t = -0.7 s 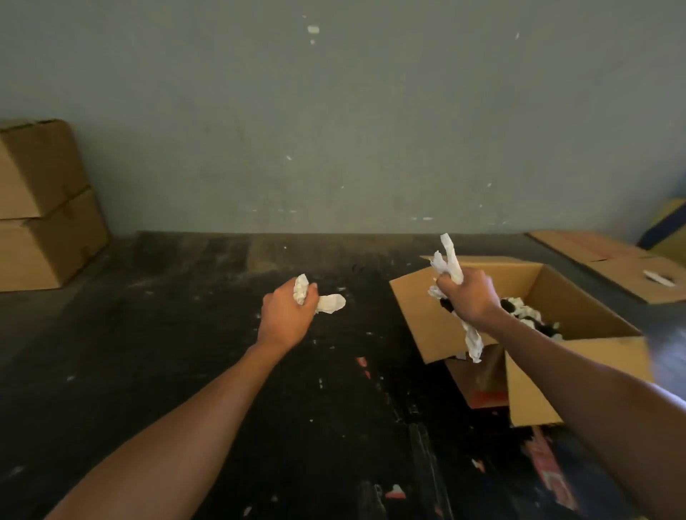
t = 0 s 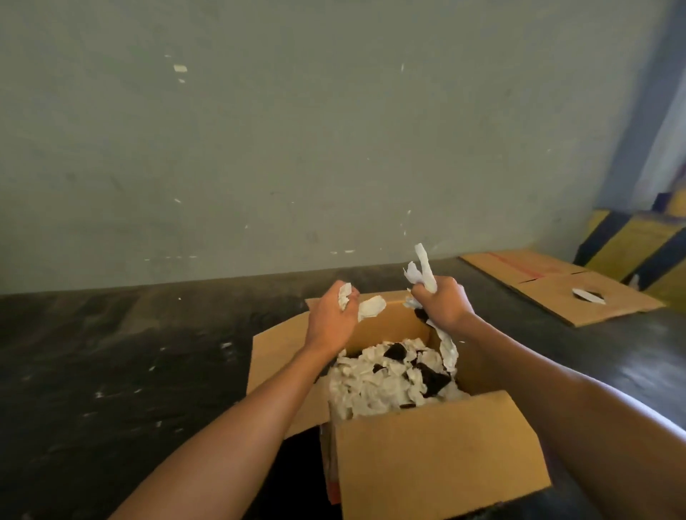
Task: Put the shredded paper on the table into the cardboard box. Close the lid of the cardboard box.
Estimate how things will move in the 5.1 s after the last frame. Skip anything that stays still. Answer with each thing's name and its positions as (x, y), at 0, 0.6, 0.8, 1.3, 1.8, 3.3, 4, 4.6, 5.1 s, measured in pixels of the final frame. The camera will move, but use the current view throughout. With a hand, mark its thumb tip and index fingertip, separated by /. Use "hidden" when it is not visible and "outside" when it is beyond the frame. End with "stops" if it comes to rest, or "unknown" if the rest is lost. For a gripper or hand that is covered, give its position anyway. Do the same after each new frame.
brown cardboard box with red print: (394, 402) (394, 402) (394, 402) (394, 402) (394, 402) (452, 427) (458, 448) (474, 439) (482, 448)
left hand: (353, 290)/(359, 296) (364, 326)/(371, 328) (372, 344)/(367, 337) (383, 394)/(381, 384) (402, 391)/(375, 370) (351, 436)/(317, 388) (375, 470)/outside (356, 468)/(312, 439) (408, 473)/(397, 444)
right hand: (416, 284)/(414, 291) (396, 310)/(395, 340) (399, 316)/(395, 322) (391, 388)/(379, 366) (403, 390)/(396, 361) (537, 330)/(541, 315) (477, 433)/(460, 400) (481, 459)/(459, 404) (538, 458)/(495, 412)

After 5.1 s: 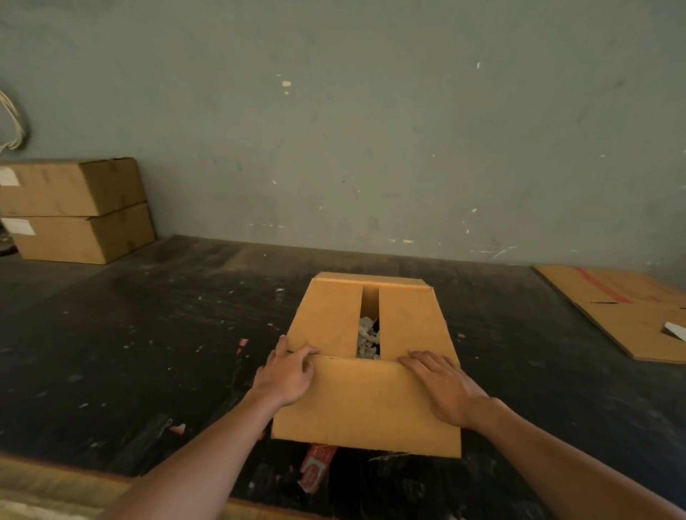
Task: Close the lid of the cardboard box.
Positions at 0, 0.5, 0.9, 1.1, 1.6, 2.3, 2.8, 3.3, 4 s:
brown cardboard box with red print: (368, 362) (369, 366) (368, 358) (369, 354) (368, 346) (367, 340) (370, 329) (364, 336) (363, 341)
left hand: (314, 361)/(320, 348) (309, 341)/(318, 348) (261, 318)/(289, 334) (268, 313)/(286, 329) (319, 324)/(303, 306) (324, 301)/(302, 292) (324, 301)/(299, 292) (319, 299)/(306, 280) (322, 306)/(316, 298)
right hand: (423, 394)/(399, 351) (460, 394)/(437, 356) (455, 367)/(448, 365) (448, 347)/(456, 336) (432, 328)/(433, 323) (413, 279)/(426, 278) (438, 236)/(432, 243) (408, 304)/(410, 294) (395, 316)/(406, 308)

